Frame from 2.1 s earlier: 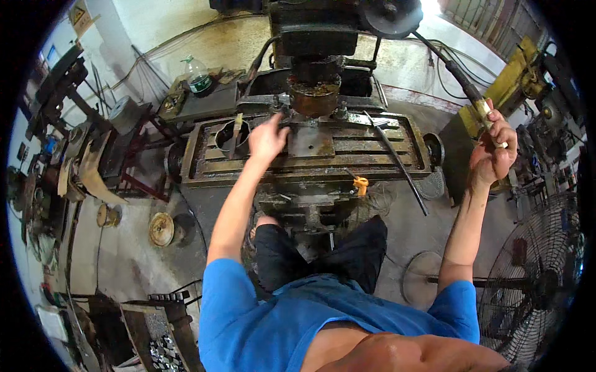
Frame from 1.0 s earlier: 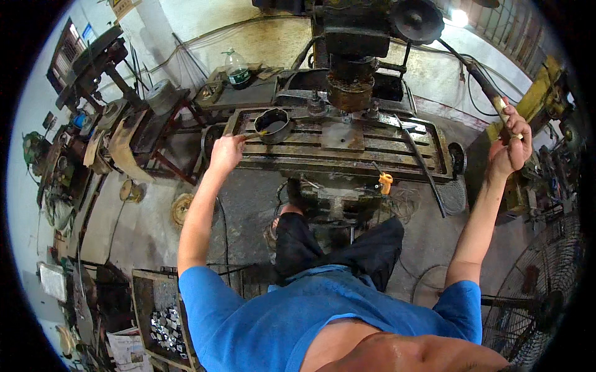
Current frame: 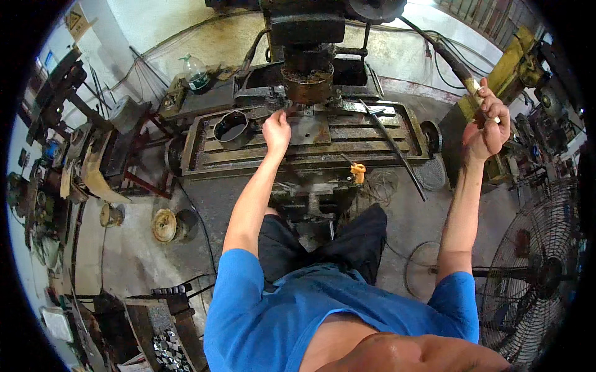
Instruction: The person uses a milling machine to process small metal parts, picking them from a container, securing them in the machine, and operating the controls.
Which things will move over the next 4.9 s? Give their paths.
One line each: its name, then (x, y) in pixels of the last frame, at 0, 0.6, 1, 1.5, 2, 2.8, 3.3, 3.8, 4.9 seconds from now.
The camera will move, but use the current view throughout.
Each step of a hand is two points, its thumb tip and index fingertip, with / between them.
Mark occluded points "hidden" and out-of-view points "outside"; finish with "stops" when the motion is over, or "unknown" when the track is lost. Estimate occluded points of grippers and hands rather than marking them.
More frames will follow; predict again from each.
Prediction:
long feed lever with pale grip: (455, 65) (449, 73) (444, 77) (445, 74) (454, 67) (475, 27) (482, 12) stops
small oil brush: (290, 111) (296, 119) (292, 128) (299, 125) (302, 122) (296, 113) (228, 117) (232, 127) (232, 127)
orange air blow gun: (358, 171) (358, 171) (358, 171) (358, 171) (358, 171) (358, 171) (358, 171) (359, 171) (341, 139)
left hand: (284, 114)/(282, 113) (283, 126)/(283, 126) (281, 134)/(284, 134) (285, 134)/(288, 131) (288, 134)/(289, 130) (285, 123)/(283, 118) (225, 132)/(222, 126) (199, 163)/(192, 156) (149, 322)/(149, 322)
right hand: (486, 122)/(489, 115) (476, 133)/(480, 126) (469, 137)/(470, 132) (470, 136)/(470, 128) (483, 122)/(482, 122) (525, 50)/(517, 45) (388, 183)/(385, 172) (353, 186)/(353, 178) (355, 149)/(362, 141)

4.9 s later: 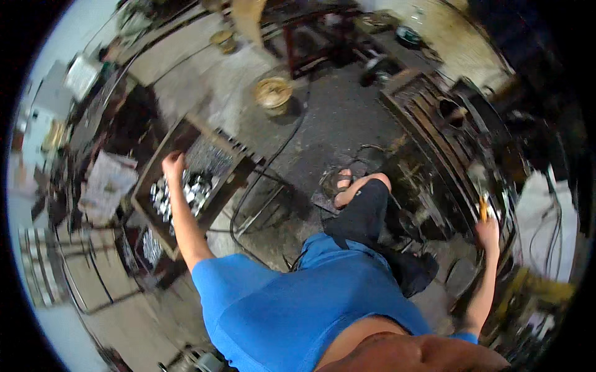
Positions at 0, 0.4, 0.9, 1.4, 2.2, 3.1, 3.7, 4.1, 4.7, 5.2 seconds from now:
orange air blow gun: (483, 208) (499, 222) (482, 213) (358, 177) (423, 189) (490, 235) (489, 232) (460, 234) (467, 236) (467, 236)
small metal block: hidden hidden hidden (303, 114) (407, 137) (476, 168) (476, 169) (481, 165) stops
left hand: (181, 153)/(180, 152) (172, 165)/(168, 163) (187, 183)/(181, 178) (298, 125)/(299, 108) (409, 131)/(409, 133) (469, 158)/(477, 157) (474, 171)/(476, 167) (478, 167)/(477, 158) stops
right hand: (480, 222)/(485, 222) (491, 237)/(495, 239) (476, 230)/(480, 231) (374, 206)/(377, 195) (428, 216)/(431, 213) (478, 252)/(478, 252) (480, 239)/(478, 233) (456, 241)/(456, 244) unknown

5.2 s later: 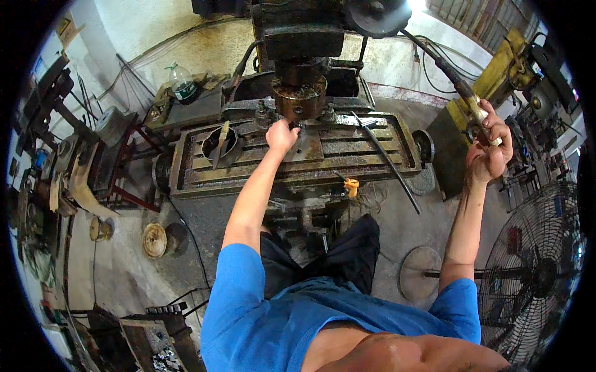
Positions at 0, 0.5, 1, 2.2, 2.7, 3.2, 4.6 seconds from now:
long feed lever with pale grip: (458, 83) (451, 85) (439, 88) (446, 81) (464, 72) (500, 23) (500, 23)
orange air blow gun: (350, 187) (350, 187) (350, 187) (350, 187) (350, 187) (350, 187) (336, 155)
small metal block: (293, 126) (267, 148) (141, 295) hidden hidden hidden hidden
small metal block: hidden hidden hidden hidden (121, 284) (139, 259) (148, 251)
left hand: (298, 130)/(287, 129) (272, 152)/(271, 143) (145, 289)/(143, 285) (156, 334)/(150, 334) (115, 287)/(115, 278) (132, 258)/(137, 256) (141, 254)/(146, 248)
right hand: (492, 145)/(490, 138) (480, 145)/(480, 141) (475, 128)/(466, 119) (488, 124)/(482, 111) (504, 103)/(495, 99) (489, 126)/(490, 110) (345, 173)/(350, 168)

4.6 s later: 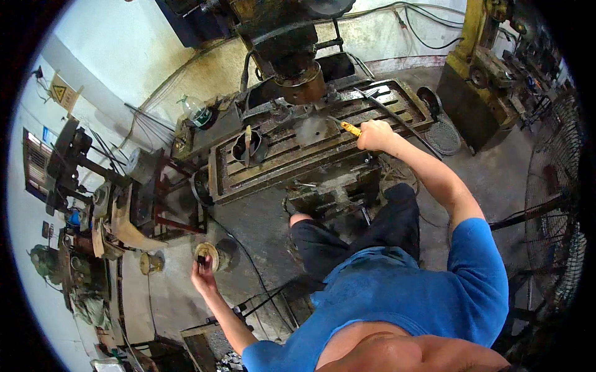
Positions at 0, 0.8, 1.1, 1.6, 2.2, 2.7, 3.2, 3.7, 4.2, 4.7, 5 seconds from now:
long feed lever with pale grip: outside outside outside outside outside outside outside (409, 18) (413, 7) (414, 27) (413, 31)
orange air blow gun: (350, 128) (363, 144) (376, 135) (372, 154) stops
small metal block: (201, 259) (305, 123) (307, 124) (314, 117) (310, 112) (309, 113) (306, 116) (306, 115) (307, 114) (306, 115) (293, 130)
left hand: (195, 263)/(198, 257) (314, 123)/(302, 123) (309, 129)/(305, 125) (315, 121)/(312, 116) (316, 125)/(312, 120) (316, 124)/(310, 118) (309, 120)/(302, 113) (310, 119)/(300, 120) (311, 118)/(301, 119) (310, 119)/(301, 119) (300, 132)/(295, 124)
right hand: (362, 141)/(366, 137) (382, 156)/(386, 149) (382, 147)/(369, 139) (392, 165)/(388, 158) (401, 173)/(396, 170) (404, 176)/(400, 172) (447, 68)/(432, 46) (481, 43)/(463, 30) (473, 27)/(465, 27) (465, 65)/(459, 54) (464, 68)/(456, 57)

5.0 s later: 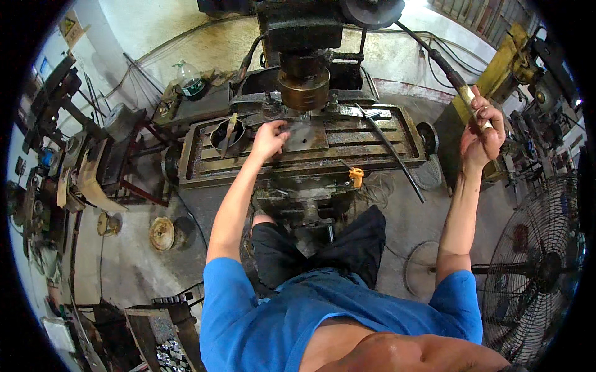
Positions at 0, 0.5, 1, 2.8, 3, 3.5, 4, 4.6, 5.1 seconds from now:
long feed lever with pale grip: (449, 73) (445, 79) (441, 86) hidden (469, 27) (483, 17) stops
orange air blow gun: (356, 177) (356, 177) (356, 177) (356, 177) (356, 177) (356, 177) (388, 156) (314, 134) (228, 264)
small metal block: (282, 130) (242, 164) (226, 169) hidden hidden hidden hidden hidden hidden
small metal block: hidden hidden hidden hidden hidden hidden (137, 265) (166, 265) (186, 259)
left hand: (289, 134)/(286, 124) (250, 167)/(250, 158) (234, 171)/(234, 162) (167, 339)/(165, 339) (164, 339)/(160, 338) (141, 323)/(141, 324) (127, 269)/(132, 264) (157, 262)/(161, 256) (177, 256)/(180, 255)
right hand: (485, 129)/(481, 115) (474, 137)/(471, 126) (466, 142)/(463, 129) unknown

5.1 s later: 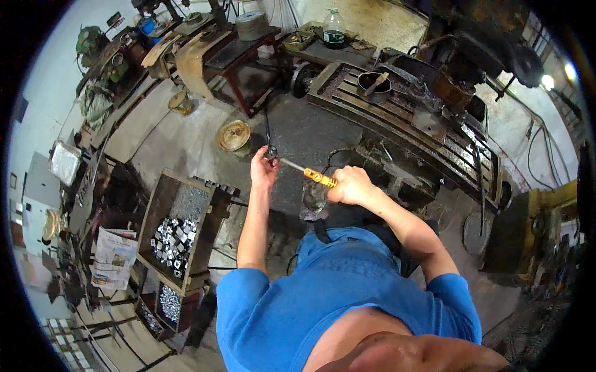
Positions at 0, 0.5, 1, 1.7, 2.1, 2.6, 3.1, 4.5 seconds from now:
orange air blow gun: (318, 177) (321, 176) (335, 174) (431, 156) (453, 153) (453, 176) (443, 183) (452, 179)
small metal block: (271, 154) (275, 155) (287, 154) (334, 134) (412, 131) (426, 114) (424, 121) (428, 112)
left hand: (265, 147)/(268, 148) (282, 158)/(275, 144) (278, 148)/(286, 151) (343, 133)/(342, 128) (417, 125)/(414, 126) (428, 119)/(423, 115) (422, 124)/(424, 118) (430, 118)/(420, 113)
right hand: (338, 193)/(341, 186) (340, 192)/(344, 186) (354, 192)/(355, 187) (431, 180)/(436, 178) (452, 169)/(452, 175) (450, 186)/(448, 176) (441, 204)/(443, 200) (561, 196)/(564, 179)

